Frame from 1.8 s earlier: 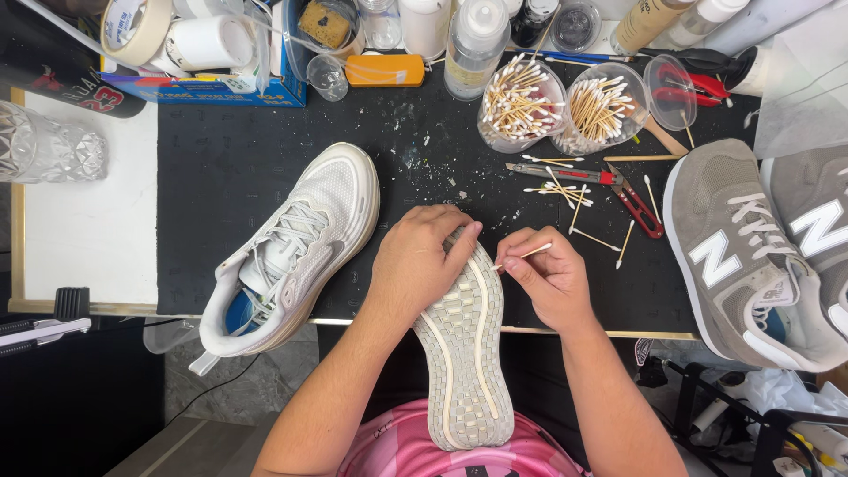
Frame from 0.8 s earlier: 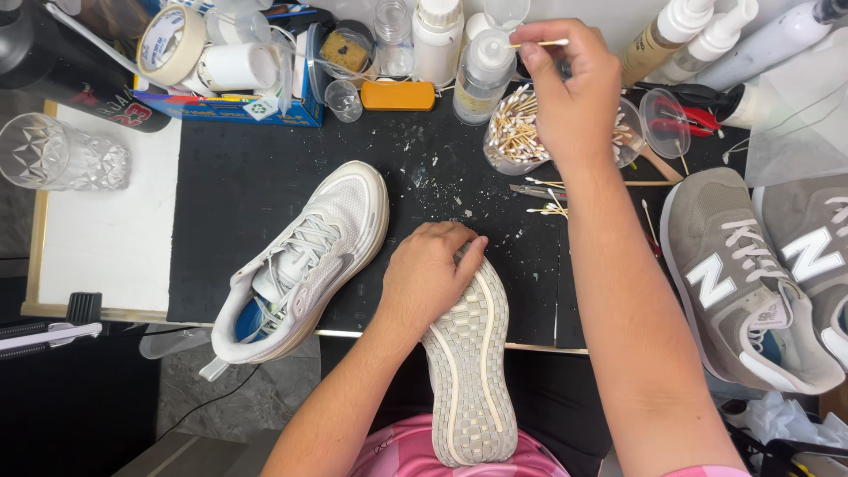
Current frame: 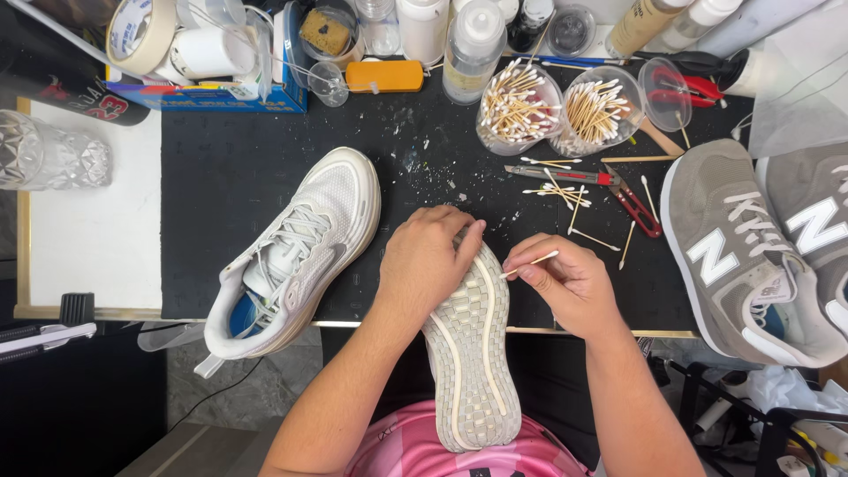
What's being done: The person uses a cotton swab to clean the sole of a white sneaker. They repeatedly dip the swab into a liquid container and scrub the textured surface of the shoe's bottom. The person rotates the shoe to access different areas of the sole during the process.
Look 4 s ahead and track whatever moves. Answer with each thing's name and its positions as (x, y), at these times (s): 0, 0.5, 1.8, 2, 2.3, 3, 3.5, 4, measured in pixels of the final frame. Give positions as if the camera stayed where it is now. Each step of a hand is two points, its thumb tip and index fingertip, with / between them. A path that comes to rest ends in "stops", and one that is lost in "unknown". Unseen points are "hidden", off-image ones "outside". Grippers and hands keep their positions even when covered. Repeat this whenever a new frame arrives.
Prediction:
wooden cotton swab: (530, 264) (523, 269) (512, 262) (513, 265) (514, 257) (504, 265) (522, 252) (525, 259)
right hand: (520, 272)/(517, 266) (507, 277)/(509, 267) (500, 270)/(506, 262) (505, 274)/(506, 266) (501, 268)/(506, 260) (507, 270)/(502, 265) (504, 263)/(511, 256) (504, 272)/(512, 266)

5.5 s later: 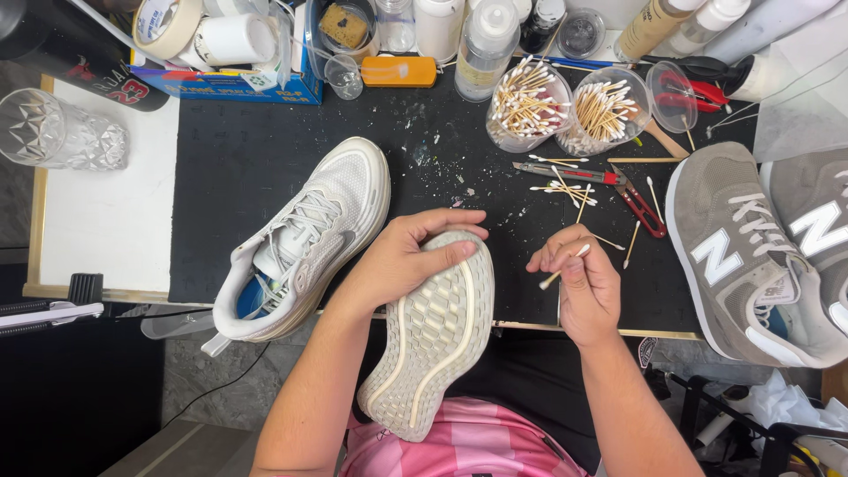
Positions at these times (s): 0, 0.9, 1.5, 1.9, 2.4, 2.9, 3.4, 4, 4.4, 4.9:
white sneaker with grey textured sole: (432, 334) (427, 330) (427, 330) (427, 330) (427, 330) (448, 340) stops
white lace-up sneaker with blue insole: (305, 244) (305, 244) (305, 244) (307, 242) (262, 219) (263, 228) stops
wooden cotton swab: (564, 268) (555, 230) (575, 116) (549, 106) hidden hidden hidden hidden hidden hidden
wooden cotton swab: (583, 204) (583, 204) (583, 204) (583, 204) (583, 204) (583, 204) (584, 205) (604, 211) (572, 249) (569, 252)
left hand: (470, 246)/(482, 221) (510, 423)/(539, 406) (433, 431)/(425, 424) (354, 263)/(312, 188) (303, 229)/(270, 155) (505, 311)/(458, 226) (522, 313)/(462, 230) (489, 137)/(477, 118) (505, 22)/outside (499, 23)/outside
right hand: (568, 259)/(552, 268) (553, 226)/(551, 217) (582, 114)/(584, 101) (540, 122)/(551, 106) (535, 138)/(548, 133) (589, 206)/(599, 202) (576, 223)/(588, 230) (591, 233)/(603, 235) (553, 260)/(561, 244) (566, 256)/(559, 247)

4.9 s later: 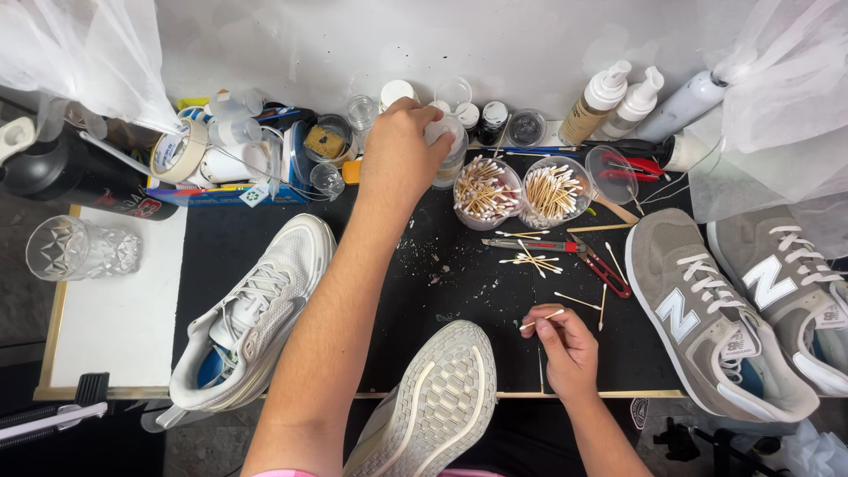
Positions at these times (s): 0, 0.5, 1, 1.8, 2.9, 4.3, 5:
white sneaker with grey textured sole: (431, 411) (431, 411) (436, 428) (453, 419) (466, 422) stops
wooden cotton swab: (542, 319) (540, 244) (481, 131) (533, 297) (531, 376) (535, 378) (527, 369)
left hand: (449, 137)/(438, 113) (459, 274)/(440, 264) (486, 407)/(452, 314) (489, 421)/(459, 312) (514, 402)/(507, 328) (507, 400)/(504, 330) (505, 401)/(502, 331)
right hand: (540, 323)/(534, 315) (532, 245)/(545, 245) (478, 128)/(489, 133) (535, 295)/(547, 291) (515, 375)/(534, 382) stops

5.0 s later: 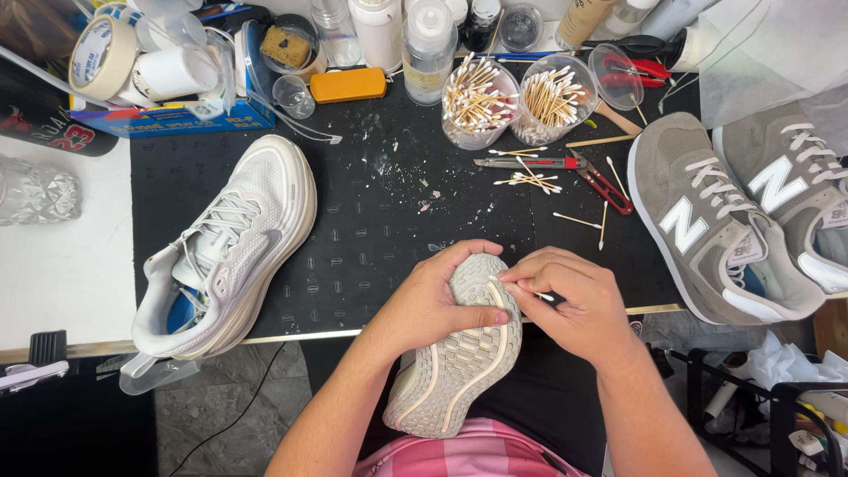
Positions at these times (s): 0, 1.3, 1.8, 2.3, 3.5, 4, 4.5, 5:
wooden cotton swab: (527, 289) (515, 227) (519, 288) (520, 285) (526, 281) (521, 276) (510, 269) (507, 267)
right hand: (515, 294)/(533, 297) (507, 235)/(521, 231) (501, 287)/(519, 291) (501, 289)/(515, 288) (509, 288)/(527, 284) (510, 285)/(522, 273) (506, 278)/(510, 263) (501, 278)/(507, 266)

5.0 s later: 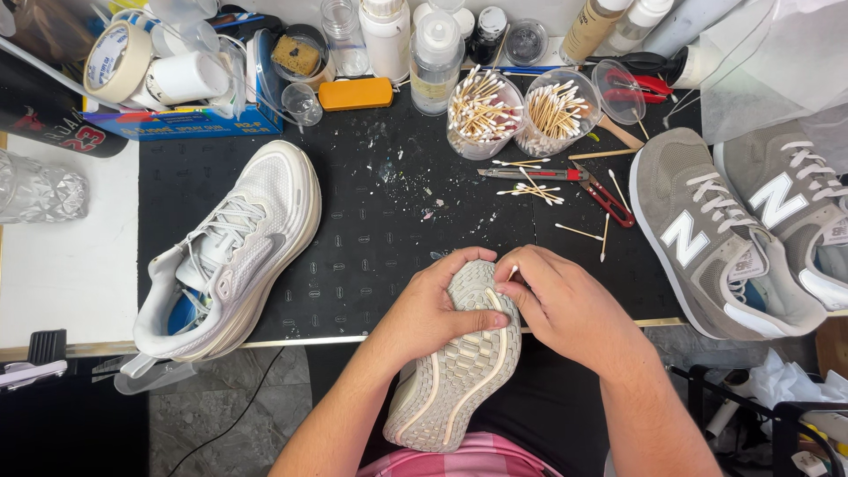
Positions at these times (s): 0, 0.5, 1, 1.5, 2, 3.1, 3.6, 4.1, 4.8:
wooden cotton swab: (507, 278) (507, 278) (514, 282) (511, 275) (519, 272) (485, 10) (518, 255) (519, 270) (526, 269)
left hand: (506, 324)/(496, 260) (506, 324)/(494, 262) (502, 319)/(495, 260) (501, 321)/(495, 259) (497, 326)/(493, 260) (491, 328)/(491, 264) (488, 320)/(483, 257) (507, 319)/(497, 261) (510, 321)/(502, 262)
right hand: (501, 289)/(507, 277) (505, 286)/(506, 275) (509, 290)/(516, 280) (503, 283)/(509, 276) (507, 279)/(512, 272) (465, 16)/(470, 7) (504, 267)/(501, 257) (509, 279)/(509, 270) (515, 278)/(517, 272)

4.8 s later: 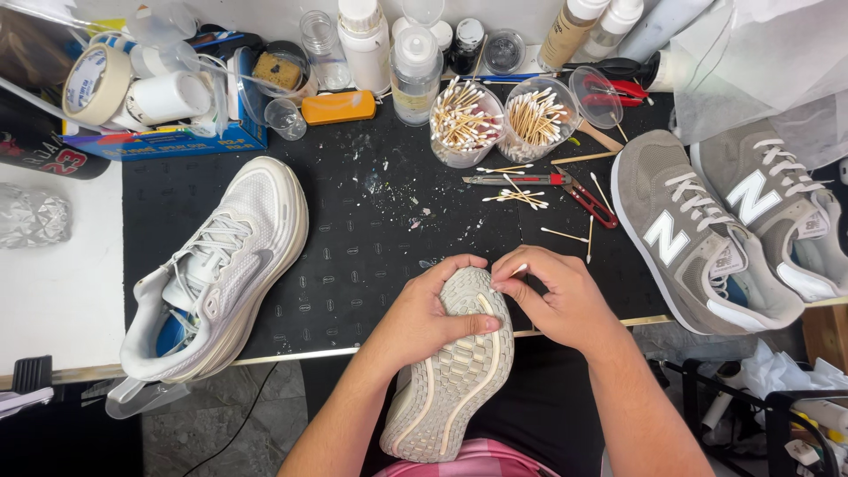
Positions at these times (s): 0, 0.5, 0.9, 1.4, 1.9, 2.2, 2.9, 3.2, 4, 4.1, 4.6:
white sneaker with grey textured sole: (452, 364) (451, 363) (447, 366) (442, 367) (441, 368) (443, 368) (442, 367) (446, 366) (452, 358) (449, 361) (362, 304)
wooden cotton swab: (511, 274) (517, 285) (529, 282) (515, 274) (514, 277) (511, 272) (515, 279) (514, 281) (520, 270) (518, 269) (513, 248)
left hand: (498, 326)/(488, 268) (495, 328)/(486, 267) (490, 333)/(485, 270) (477, 344)/(482, 268) (477, 343)/(483, 269) (478, 344)/(484, 275) (479, 342)/(484, 270) (490, 341)/(485, 270) (516, 407)/(402, 302) (504, 400)/(407, 291) (438, 357)/(434, 207)
right hand: (501, 284)/(502, 278) (506, 291)/(505, 286) (515, 288)/(516, 283) (505, 281)/(507, 272) (501, 282)/(506, 274) (499, 277)/(504, 271) (503, 284)/(508, 276) (500, 286)/(504, 277) (509, 267)/(515, 268) (510, 267)/(515, 268) (508, 248)/(511, 243)

